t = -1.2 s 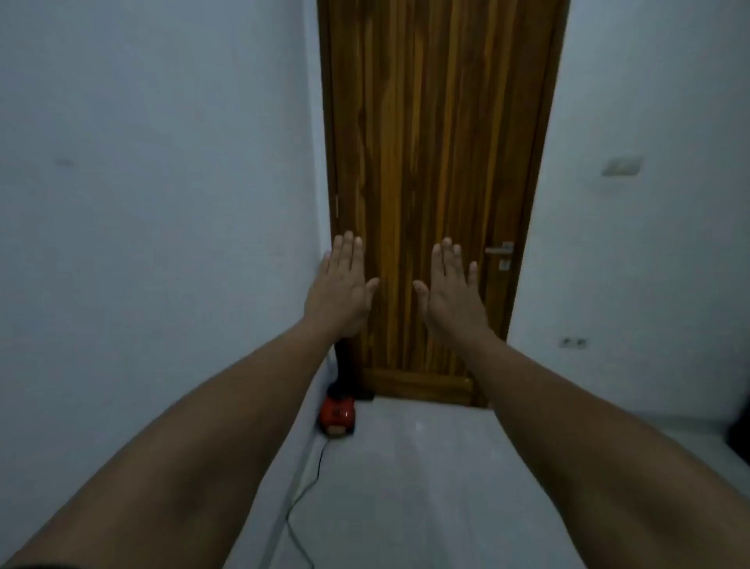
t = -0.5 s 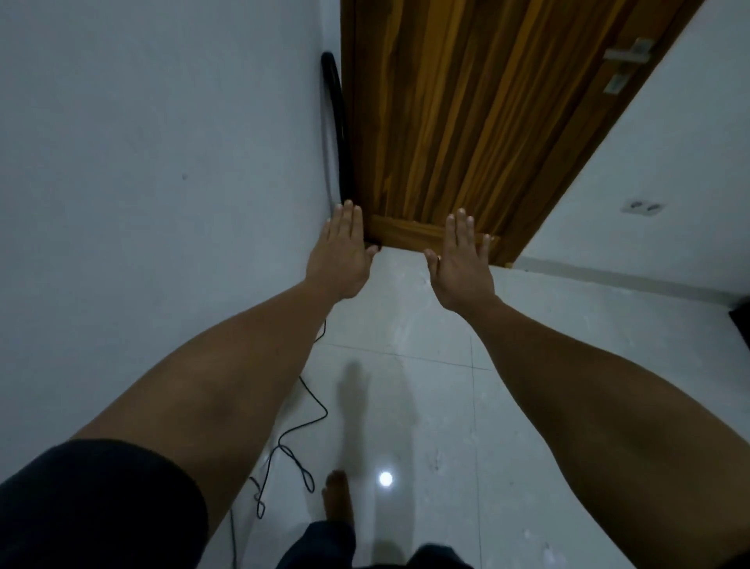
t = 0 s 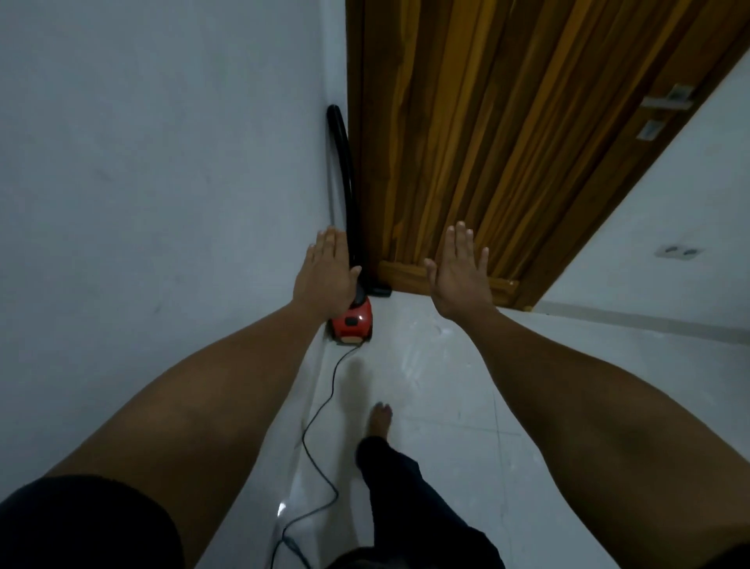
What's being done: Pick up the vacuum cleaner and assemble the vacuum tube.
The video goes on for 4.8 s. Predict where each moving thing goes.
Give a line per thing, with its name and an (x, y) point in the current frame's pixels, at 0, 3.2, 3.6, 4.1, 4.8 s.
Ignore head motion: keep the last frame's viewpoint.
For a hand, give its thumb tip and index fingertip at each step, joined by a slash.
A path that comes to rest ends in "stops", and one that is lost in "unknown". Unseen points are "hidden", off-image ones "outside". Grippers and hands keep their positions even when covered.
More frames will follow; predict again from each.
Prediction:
red canister vacuum cleaner: (352, 319) (356, 310) (345, 391) outside hidden
black vacuum wand with hose and floor nozzle: (350, 205) (355, 163) (376, 171) hidden hidden
left hand: (355, 265)/(336, 231) (357, 283)/(356, 279) (350, 330)/(362, 336) outside outside
right hand: (430, 258)/(453, 229) (332, 194)/(356, 179) (337, 209)/(379, 184) outside/(497, 556) unknown

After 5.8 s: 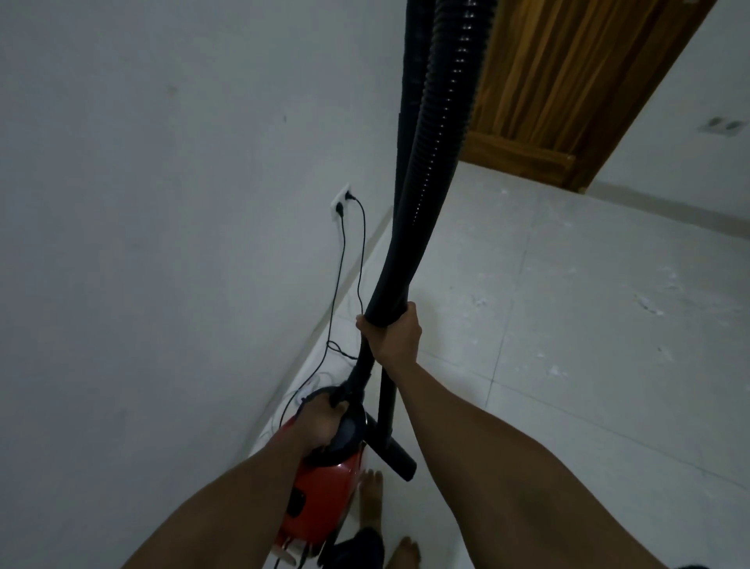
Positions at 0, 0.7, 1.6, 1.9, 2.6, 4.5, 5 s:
red canister vacuum cleaner: (325, 467) (372, 369) (395, 365) (395, 367) (395, 376) stops
black vacuum wand with hose and floor nozzle: (393, 291) (432, 260) (432, 299) (429, 302) (418, 304) (410, 275) (406, 310)
left hand: (343, 401)/(348, 399) (394, 352)/(392, 360) (406, 363)/(404, 367) (404, 364)/(402, 369) (394, 416)/(391, 376) unknown
right hand: (359, 319)/(389, 309) (401, 274)/(430, 273) (410, 305)/(431, 302) (407, 309)/(425, 307) (400, 310)/(411, 309) (399, 311)/(407, 297) (398, 310)/(401, 308)

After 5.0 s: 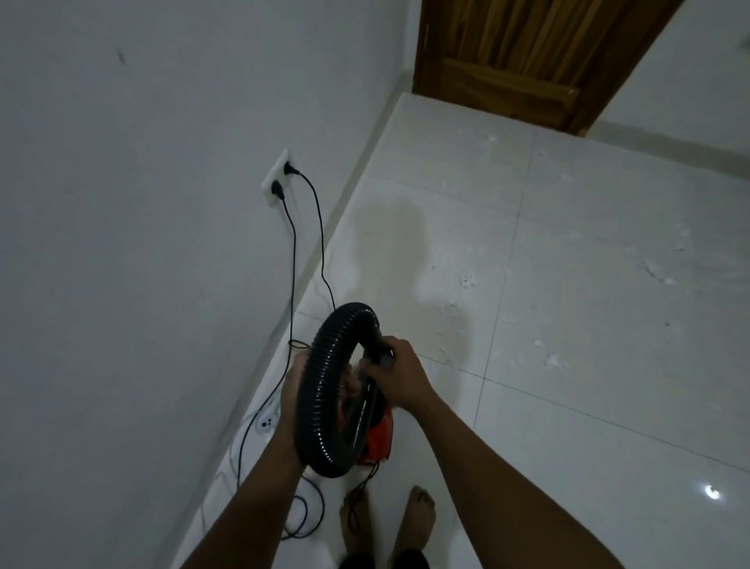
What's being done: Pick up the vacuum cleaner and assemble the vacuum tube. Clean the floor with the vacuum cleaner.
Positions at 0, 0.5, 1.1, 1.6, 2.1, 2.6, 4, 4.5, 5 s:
black vacuum wand with hose and floor nozzle: (370, 375) (382, 451) (400, 457) (402, 447) (411, 436) (411, 418) (451, 260) (467, 231) (442, 190)
left hand: (331, 366)/(343, 372) (335, 484)/(354, 549) (366, 558)/outside (387, 526)/(383, 535) (416, 560)/(399, 509) (415, 539)/(399, 492) (501, 311)/(489, 304) (480, 281)/(472, 268) (453, 226)/(446, 213)
right hand: (360, 368)/(365, 360) (373, 425)/(354, 421) (382, 476)/(369, 474) (388, 458)/(382, 458) (407, 455)/(399, 447) (401, 453)/(403, 431) (447, 291)/(444, 287) (450, 262)/(456, 260) (432, 218)/(434, 221)

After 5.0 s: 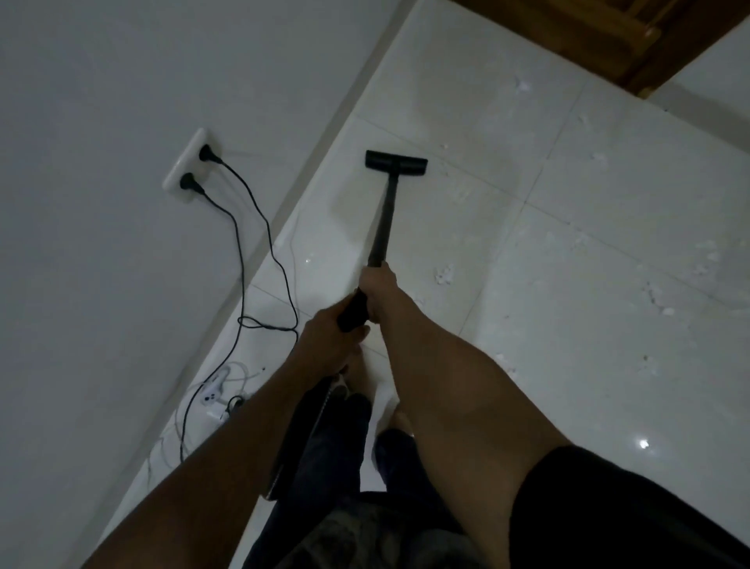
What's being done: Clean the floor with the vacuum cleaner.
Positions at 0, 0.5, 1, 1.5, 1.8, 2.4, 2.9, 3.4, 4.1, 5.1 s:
black vacuum wand with hose and floor nozzle: (379, 246) (398, 210) (418, 156) (459, 51) (467, 34) (441, 4) (435, 58) (423, 190) (389, 493) outside
left hand: (365, 324)/(366, 296) (372, 277)/(377, 258) (403, 214)/(407, 199) (441, 97)/(444, 81) (455, 81)/(452, 60) (435, 50)/(429, 28) (415, 117)/(412, 92) (386, 300)/(386, 263) outside outside
right hand: (366, 272)/(375, 266) (384, 241)/(399, 234) (405, 192)/(414, 192) (440, 94)/(447, 99) (449, 76)/(458, 78) (425, 48)/(436, 49) (411, 104)/(427, 101) (394, 238)/(416, 224) (370, 501)/(389, 462) outside

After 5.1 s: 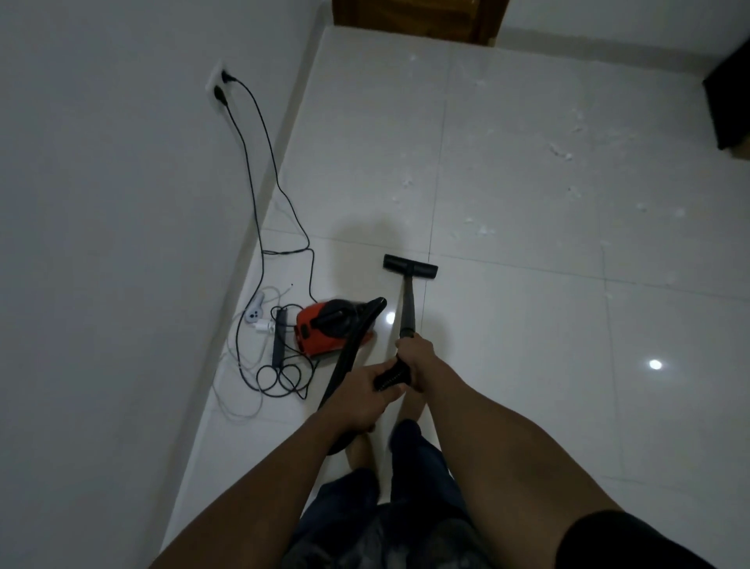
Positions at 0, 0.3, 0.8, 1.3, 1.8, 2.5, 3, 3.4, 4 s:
black vacuum wand with hose and floor nozzle: (408, 323) (413, 314) (429, 272) (430, 218) (426, 164) (436, 112) (437, 74) (406, 39) outside
left hand: (404, 381)/(411, 359) (414, 376)/(415, 354) (442, 327)/(444, 322) (435, 263)/(436, 267) (423, 197)/(425, 202) (446, 132)/(443, 139) (446, 86)/(445, 95) (416, 45)/(415, 53) (391, 6)/(385, 14)
right hand: (403, 346)/(397, 344) (408, 341)/(407, 338) (421, 308)/(422, 299) (421, 253)/(426, 245) (417, 197)/(429, 193) (429, 146)/(436, 144) (429, 107)/(433, 108) (403, 71)/(407, 74) (380, 26)/(385, 31)

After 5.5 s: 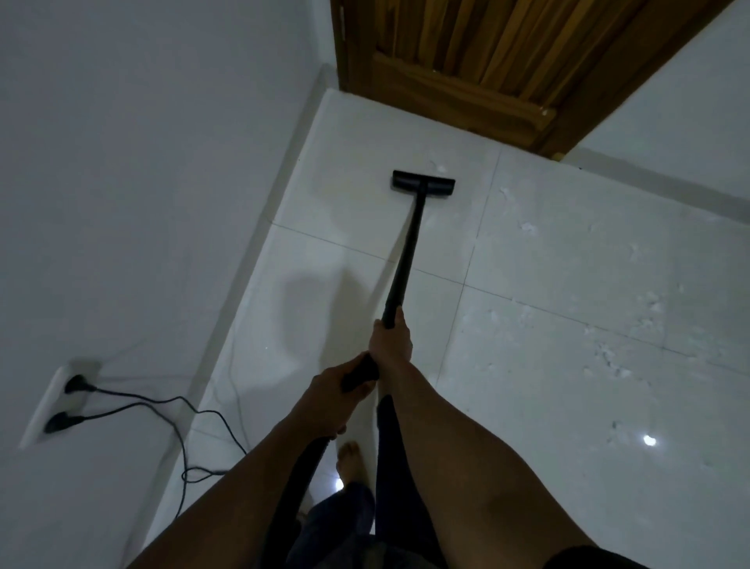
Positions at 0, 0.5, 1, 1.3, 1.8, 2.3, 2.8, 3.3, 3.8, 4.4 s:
black vacuum wand with hose and floor nozzle: (398, 284) (410, 288) (430, 215) (438, 191) (450, 193) (461, 185) (453, 218) (432, 391) outside outside
left hand: (374, 376)/(373, 347) (387, 374)/(386, 346) (411, 288)/(411, 272) (423, 256)/(420, 247) (427, 254)/(424, 236) (443, 248)/(438, 230) (425, 302)/(424, 282) (396, 520)/(397, 476) outside outside
right hand: (380, 318)/(401, 305) (392, 323)/(411, 309) (411, 257)/(430, 249) (421, 228)/(439, 221) (430, 228)/(447, 222) (443, 218)/(459, 210) (429, 257)/(447, 249) (405, 419)/(431, 395) outside outside

